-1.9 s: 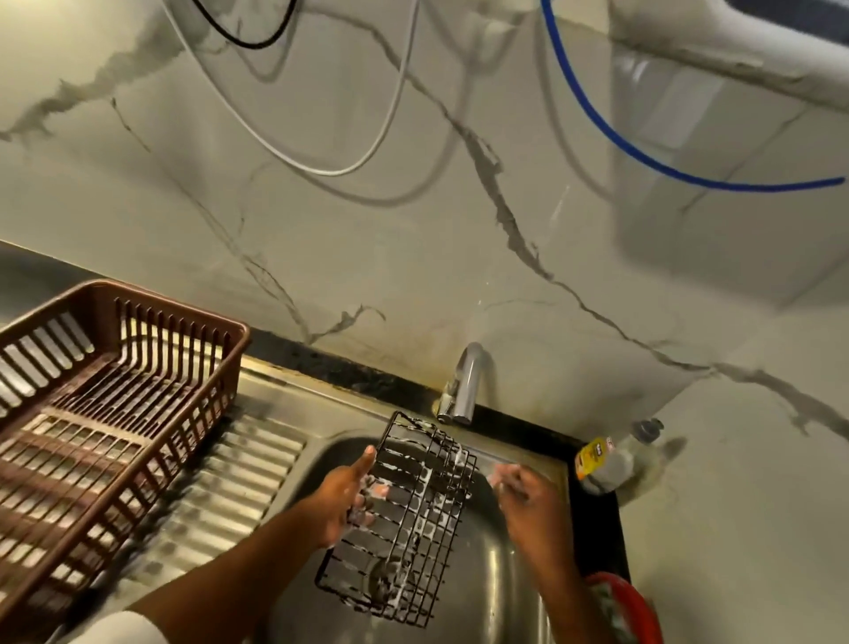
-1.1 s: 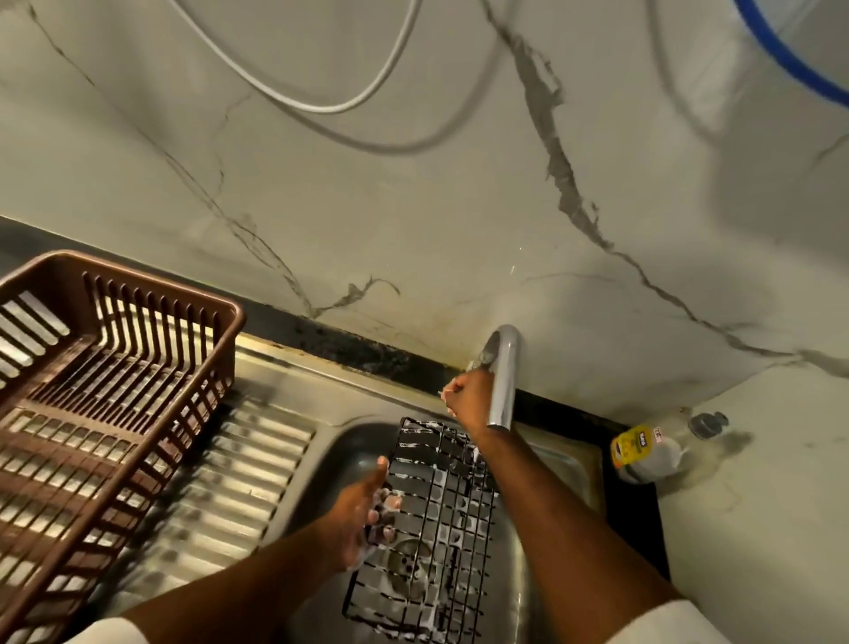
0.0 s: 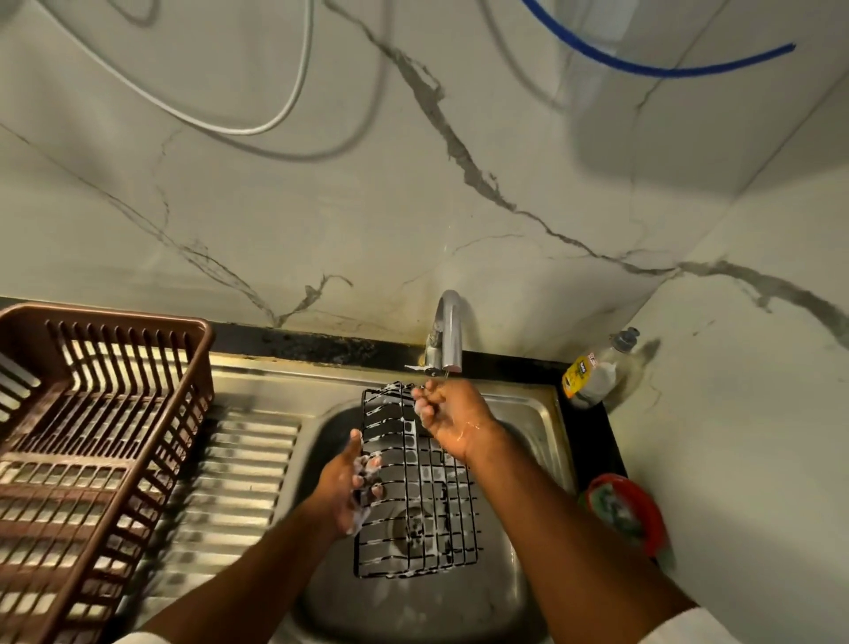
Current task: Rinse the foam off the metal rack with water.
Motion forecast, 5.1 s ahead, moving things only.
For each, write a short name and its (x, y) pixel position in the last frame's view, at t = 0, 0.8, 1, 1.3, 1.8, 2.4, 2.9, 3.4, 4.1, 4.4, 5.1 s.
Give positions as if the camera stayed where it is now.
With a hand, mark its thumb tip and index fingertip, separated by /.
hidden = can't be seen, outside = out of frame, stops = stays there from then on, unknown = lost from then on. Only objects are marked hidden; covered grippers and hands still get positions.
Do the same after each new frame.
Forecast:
black metal wire rack: (417, 489) (419, 479) (425, 474) (431, 462) (423, 460) (426, 467) (419, 457) (430, 451) (460, 459) (464, 452) (471, 461)
left hand: (361, 434)/(388, 465) (396, 406)/(396, 436) (401, 398)/(405, 421) (430, 372)/(440, 393) (411, 360)/(414, 394) (405, 370)/(411, 396) (413, 372)/(408, 403) (406, 379)/(396, 416) (455, 377)/(455, 417) (450, 374)/(447, 397) (460, 364)/(437, 365)
right hand: (432, 404)/(426, 391) (443, 377)/(436, 389) (439, 380)/(442, 397) (420, 379)/(423, 402) (440, 374)/(439, 399) (427, 375)/(431, 396) (436, 380)/(441, 402) (442, 376)/(443, 398) (454, 376)/(452, 406) (473, 374)/(475, 412) (477, 380)/(481, 402)

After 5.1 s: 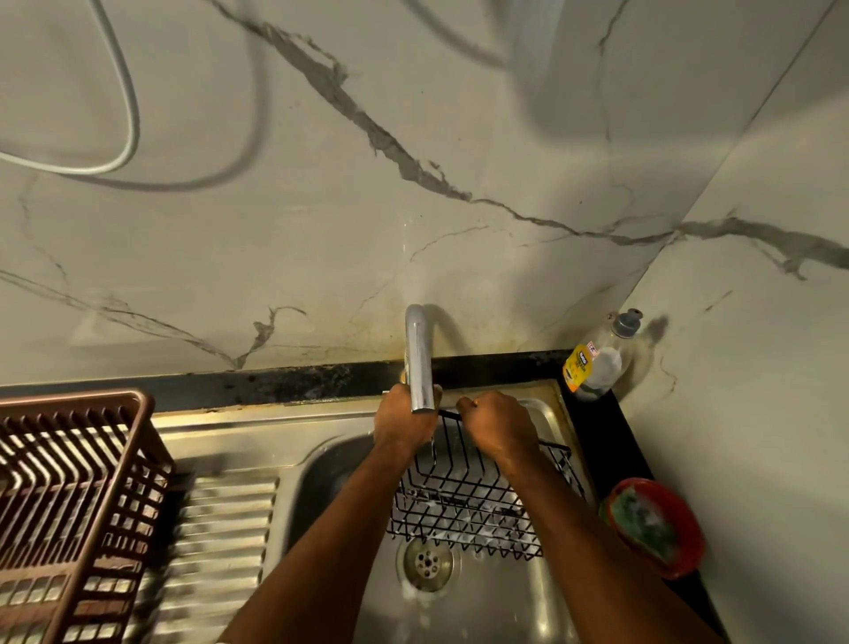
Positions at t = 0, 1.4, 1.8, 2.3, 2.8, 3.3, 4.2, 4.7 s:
black metal wire rack: (471, 494) (401, 495) (425, 494) (429, 476) (426, 482) (430, 483) (443, 472) (443, 473)
left hand: (441, 385)/(417, 388) (384, 414)/(376, 457) (399, 413)/(400, 461) (403, 392)/(409, 433) (407, 392)/(413, 441) (410, 405)/(420, 436) (442, 388)/(440, 419) (463, 381)/(462, 414)
right hand: (465, 397)/(473, 421) (425, 408)/(437, 428) (403, 407)/(424, 400) (438, 366)/(448, 408) (430, 362)/(437, 405) (434, 358)/(439, 410) (453, 352)/(457, 408) (471, 351)/(465, 404)

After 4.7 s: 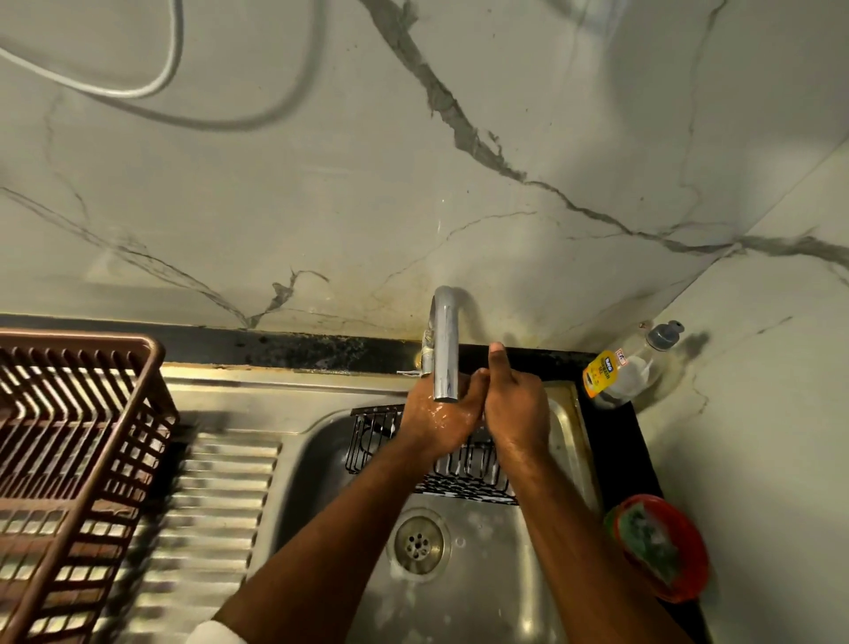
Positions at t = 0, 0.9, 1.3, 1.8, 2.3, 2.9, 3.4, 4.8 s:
black metal wire rack: (454, 465) (481, 455) (483, 467) (467, 479) (462, 489) (478, 485) (474, 484) (479, 528)
left hand: (486, 372)/(479, 406) (453, 377)/(441, 402) (432, 391)/(429, 423) (506, 392)/(494, 420) (502, 394)/(496, 420) (502, 401)/(510, 399) (420, 404)/(428, 405) (473, 397)/(458, 396)
right hand: (499, 343)/(485, 396) (547, 333)/(541, 393) (563, 351)/(556, 408) (534, 359)/(509, 413) (515, 359)/(496, 418) (538, 359)/(516, 412) (555, 369)/(536, 425) (478, 422)/(463, 448)

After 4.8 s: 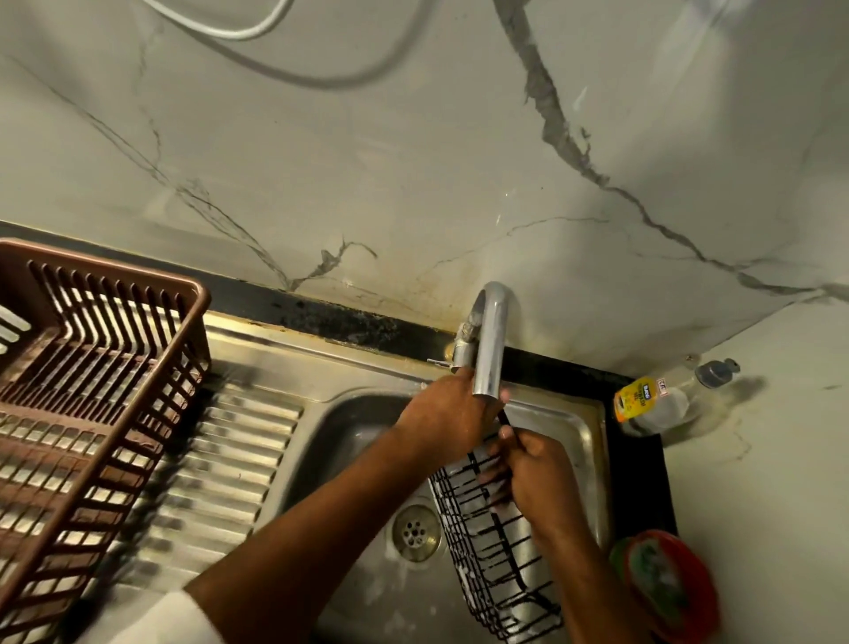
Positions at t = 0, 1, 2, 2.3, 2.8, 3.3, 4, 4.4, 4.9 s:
black metal wire rack: (491, 531) (477, 517) (461, 517) (462, 516) (474, 505) (504, 477) (482, 537) (463, 530) (463, 503)
left hand: (506, 399)/(488, 395) (509, 391)/(491, 407) (493, 388)/(486, 402) (476, 391)/(473, 412) (548, 358)/(511, 395) (497, 434)/(485, 405) (505, 437)/(499, 446) (482, 407)/(494, 444) (477, 406)/(481, 432)
right hand: (506, 426)/(487, 448) (520, 452)/(494, 460) (479, 472)/(483, 505) (494, 472)/(489, 506) (497, 438)/(474, 437) (530, 409)/(496, 419) (521, 409)/(481, 424) (483, 424)/(458, 457) (481, 400)/(466, 430)

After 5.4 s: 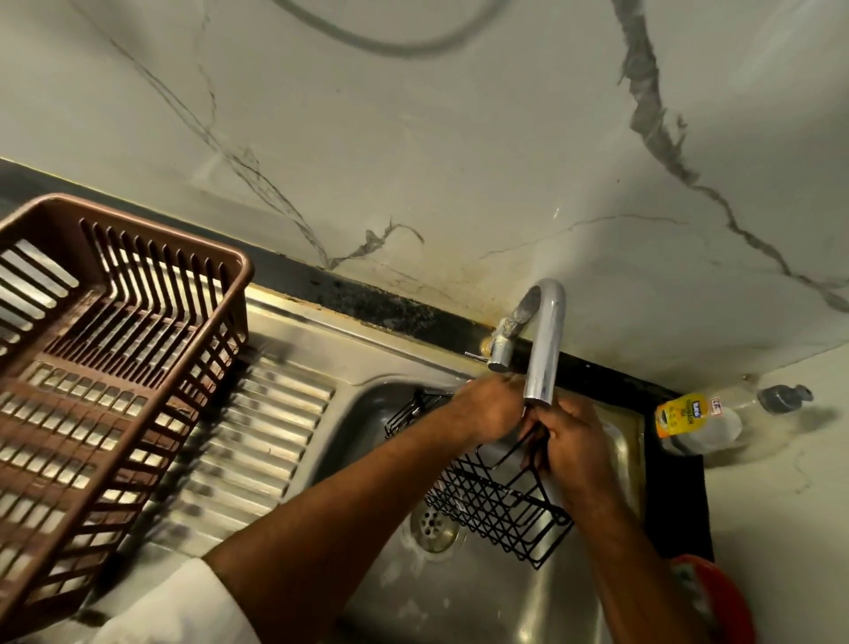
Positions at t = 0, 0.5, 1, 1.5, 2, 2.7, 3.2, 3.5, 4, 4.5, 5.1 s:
black metal wire rack: (488, 485) (532, 499) (542, 502) (531, 494) (536, 548) (493, 543) (493, 542) (498, 523) (484, 560) (524, 498) (505, 481)
left hand: (516, 400)/(511, 395) (480, 400)/(487, 403) (577, 398)/(563, 424) (504, 377)/(478, 392) (565, 386)/(538, 394) (521, 399)/(514, 417) (533, 394)/(518, 414) (520, 383)/(521, 408) (521, 435)/(529, 458) (491, 408)/(485, 403) (434, 417)/(434, 417)
right hand: (534, 400)/(523, 415) (632, 421)/(605, 463) (654, 437)/(627, 475) (663, 466)/(637, 499) (537, 433)/(514, 433) (513, 459)/(495, 456) (511, 468)/(492, 474) (511, 489)/(497, 506) (491, 468)/(486, 463) (436, 502)/(443, 485) (399, 560)/(399, 528)

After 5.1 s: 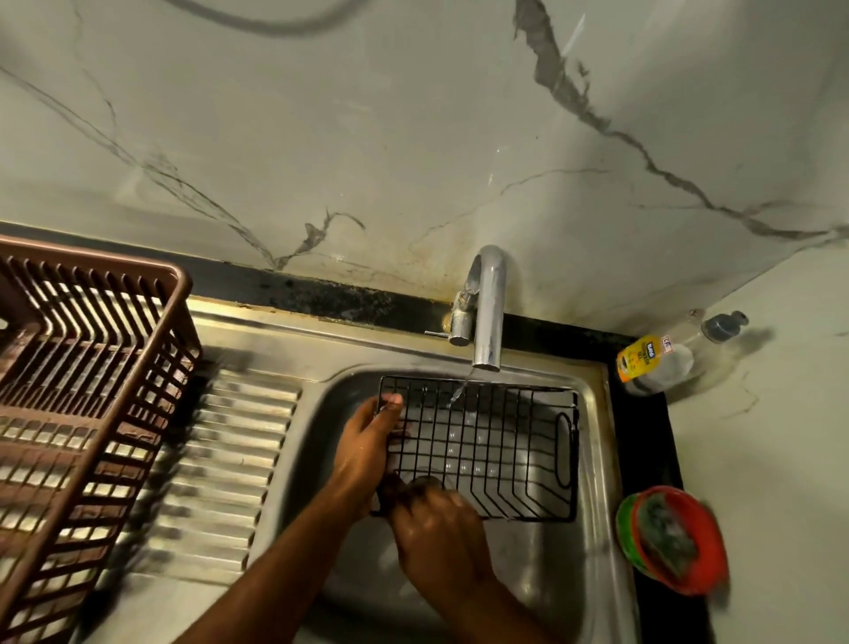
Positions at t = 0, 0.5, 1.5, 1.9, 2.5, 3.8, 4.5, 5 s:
black metal wire rack: (478, 449) (486, 397) (488, 400) (470, 401) (439, 373) (477, 369) (482, 386) (478, 383)
left hand: (400, 399)/(402, 399) (396, 405)/(396, 356) (389, 399)/(398, 353) (387, 391)/(399, 334) (353, 373)/(354, 316) (382, 386)/(390, 329) (391, 391)/(392, 340) (390, 385)/(388, 338)
right hand: (386, 543)/(381, 513) (442, 468)/(483, 402) (391, 489)/(379, 404) (473, 485)/(489, 414) (461, 501)/(474, 416) (369, 486)/(381, 400) (378, 489)/(386, 398) (426, 454)/(458, 386)

